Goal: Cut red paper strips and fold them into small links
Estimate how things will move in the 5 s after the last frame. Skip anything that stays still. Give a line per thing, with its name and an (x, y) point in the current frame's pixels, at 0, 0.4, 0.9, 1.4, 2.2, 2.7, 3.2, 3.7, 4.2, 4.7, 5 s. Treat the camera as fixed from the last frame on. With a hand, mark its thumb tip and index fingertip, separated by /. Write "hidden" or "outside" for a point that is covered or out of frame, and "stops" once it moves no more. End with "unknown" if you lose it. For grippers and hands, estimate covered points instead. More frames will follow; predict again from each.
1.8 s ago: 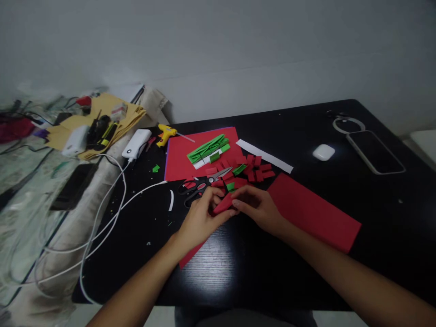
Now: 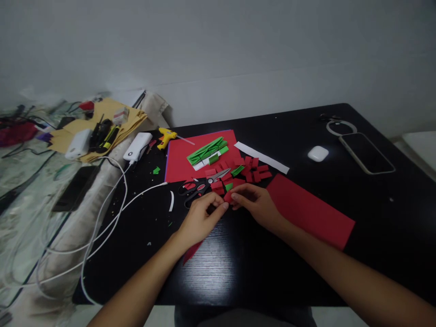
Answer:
long red paper strips: (198, 245) (192, 246) (192, 247) (216, 240) (231, 244) (234, 247) (235, 249) (236, 247) (238, 247) (242, 246) (245, 250)
left hand: (228, 204)/(225, 209) (227, 204)/(224, 206) (229, 205)/(223, 206) (230, 206)/(226, 202) (230, 206)/(227, 211) (231, 207)/(229, 212) (231, 206)/(229, 213) (231, 206)/(230, 212) (232, 206)/(229, 211) (226, 203)/(225, 200) (228, 206)/(229, 203)
right hand: (232, 196)/(231, 193) (230, 201)/(227, 190) (231, 200)/(231, 192) (232, 199)/(232, 194) (229, 203)/(229, 198) (229, 203)/(229, 198) (229, 203)/(229, 198) (229, 202)/(229, 197) (230, 201)/(231, 204) (231, 201)/(231, 206) (229, 205)/(230, 209)

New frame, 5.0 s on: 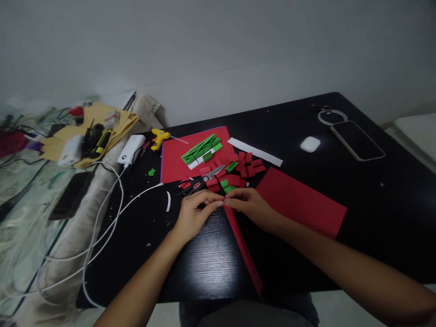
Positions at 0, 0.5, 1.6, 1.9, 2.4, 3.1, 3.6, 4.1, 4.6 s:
left hand: (223, 202)/(224, 200) (223, 203)/(223, 202) (223, 205)/(223, 202) (223, 205)/(224, 202) (223, 205)/(224, 201) (221, 201)/(222, 199) (221, 201)/(220, 207) (220, 202)/(219, 207) (217, 197)/(217, 203)
right hand: (223, 201)/(225, 205) (224, 204)/(224, 206) (223, 204)/(222, 207) (223, 204)/(223, 207) (223, 204)/(223, 206) (223, 203)/(224, 206) (222, 205)/(224, 207) (222, 204)/(225, 209) (221, 198)/(217, 210)

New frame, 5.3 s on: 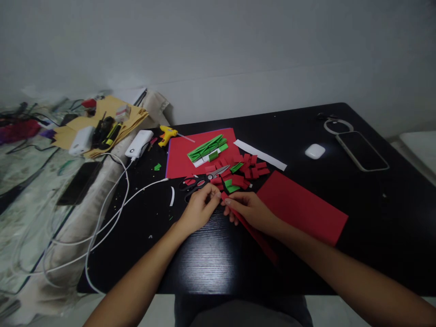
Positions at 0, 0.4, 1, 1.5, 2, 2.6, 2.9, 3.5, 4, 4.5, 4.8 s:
long red paper strips: (250, 230) (250, 228) (247, 228) (240, 220) (238, 218) (233, 209) (223, 200) (220, 196) stops
left hand: (220, 193)/(219, 199) (221, 193)/(221, 199) (224, 193)/(222, 199) (224, 192)/(221, 196) (218, 189)/(216, 193) (226, 194)/(221, 200) (215, 185)/(210, 197) (224, 195)/(220, 201) (224, 195)/(222, 200) (225, 195)/(221, 200) (217, 185)/(213, 194)

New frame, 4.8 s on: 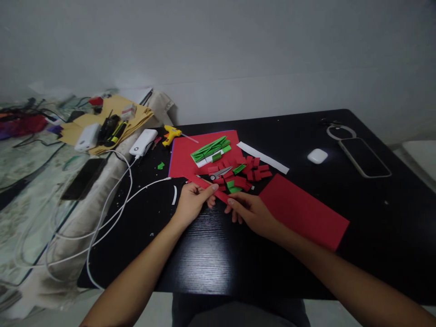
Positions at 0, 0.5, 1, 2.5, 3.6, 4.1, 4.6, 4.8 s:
long red paper strips: (221, 196) (208, 207) (213, 225) (221, 237) (209, 230) stops
left hand: (220, 186)/(215, 195) (219, 196)/(223, 191) (235, 206)/(234, 210) (232, 199)/(227, 206) stops
right hand: (228, 200)/(226, 204) (235, 189)/(237, 198) (230, 198)/(232, 199) (232, 197)/(233, 194) (231, 205)/(231, 198) stops

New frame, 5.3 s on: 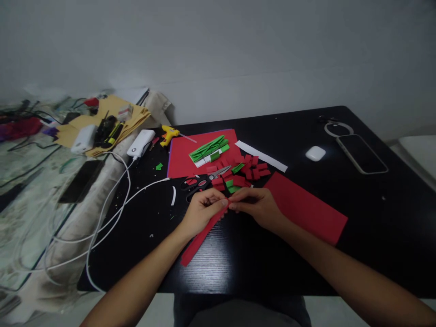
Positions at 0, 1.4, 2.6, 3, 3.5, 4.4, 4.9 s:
long red paper strips: (204, 233) (204, 232) (211, 234) (211, 234) (212, 232) (215, 223) (216, 219)
right hand: (230, 207)/(231, 202) (229, 208)/(233, 203) (230, 201)/(233, 204) (232, 198)/(235, 201) (230, 198)/(233, 202) (234, 188)/(236, 193) (230, 194)/(234, 201)

